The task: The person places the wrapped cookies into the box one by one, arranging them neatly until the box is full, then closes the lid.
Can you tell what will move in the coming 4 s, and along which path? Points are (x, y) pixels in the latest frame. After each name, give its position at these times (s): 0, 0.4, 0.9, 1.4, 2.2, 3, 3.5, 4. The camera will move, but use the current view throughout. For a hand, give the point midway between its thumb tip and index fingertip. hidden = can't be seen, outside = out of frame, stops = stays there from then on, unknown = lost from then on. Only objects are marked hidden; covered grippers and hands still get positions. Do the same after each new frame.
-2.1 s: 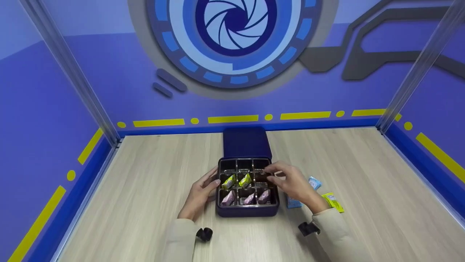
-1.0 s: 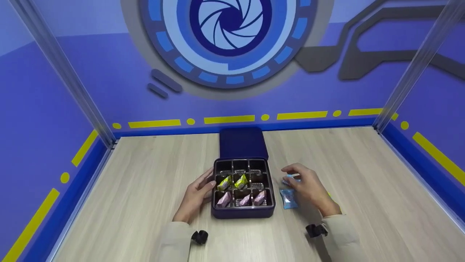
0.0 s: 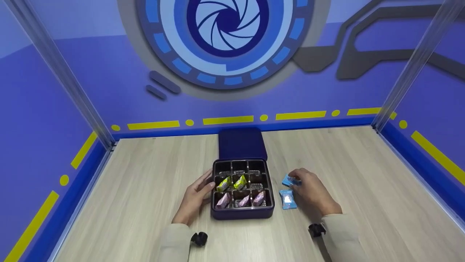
blue wrapped cookie: (289, 181) (290, 182) (291, 181) (292, 180) (290, 174) (285, 170) (281, 167) (274, 165)
right hand: (292, 183) (294, 185) (295, 185) (295, 183) (292, 177) (286, 173) (282, 171) (277, 168)

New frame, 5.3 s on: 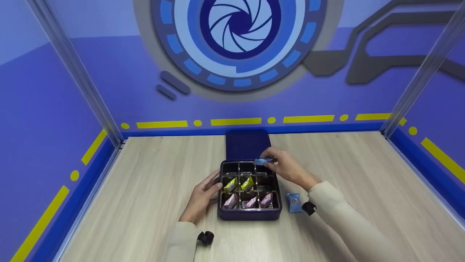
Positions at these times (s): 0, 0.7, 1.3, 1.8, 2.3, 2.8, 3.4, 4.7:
blue wrapped cookie: (263, 161) (251, 160) (240, 161) (234, 164) (232, 166) (231, 169) (231, 170) (230, 172)
right hand: (264, 165) (253, 163) (243, 163) (237, 165) (234, 168) (232, 169) stops

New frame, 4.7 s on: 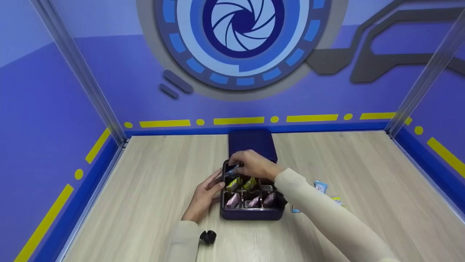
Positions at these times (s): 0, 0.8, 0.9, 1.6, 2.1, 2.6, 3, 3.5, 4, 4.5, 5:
right hand: (234, 171) (255, 167) (258, 166) (276, 166) (286, 168) (296, 172) (306, 178) (313, 187) (313, 193) (317, 189) (317, 185)

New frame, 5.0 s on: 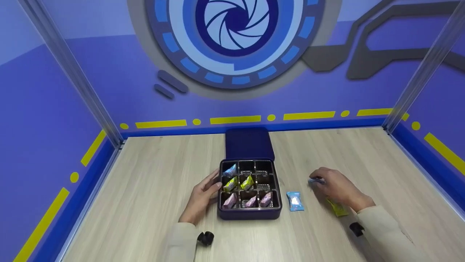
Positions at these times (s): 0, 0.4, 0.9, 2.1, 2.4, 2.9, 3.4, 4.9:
blue wrapped cookie: (316, 181) (315, 178) (313, 177) (314, 180) (309, 176) (301, 172) (292, 168) (270, 164)
right hand: (314, 183) (316, 179) (315, 180) (317, 182) (313, 179) (304, 175) (295, 171) (272, 168)

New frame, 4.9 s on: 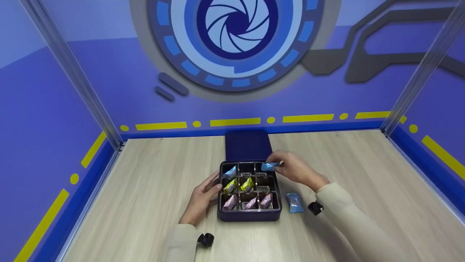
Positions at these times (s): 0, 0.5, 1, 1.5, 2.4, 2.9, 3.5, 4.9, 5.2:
blue wrapped cookie: (270, 166) (260, 166) (254, 166) (249, 168) (246, 171) stops
right hand: (272, 169) (263, 167) (257, 167) (251, 169) (250, 172) (249, 174) (250, 174) (278, 175) (284, 177)

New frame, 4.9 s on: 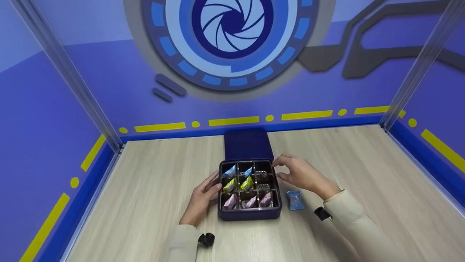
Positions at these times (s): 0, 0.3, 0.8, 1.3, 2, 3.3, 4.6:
right hand: (278, 173) (283, 175) (289, 184) (291, 193) (291, 201) (294, 204) (295, 193)

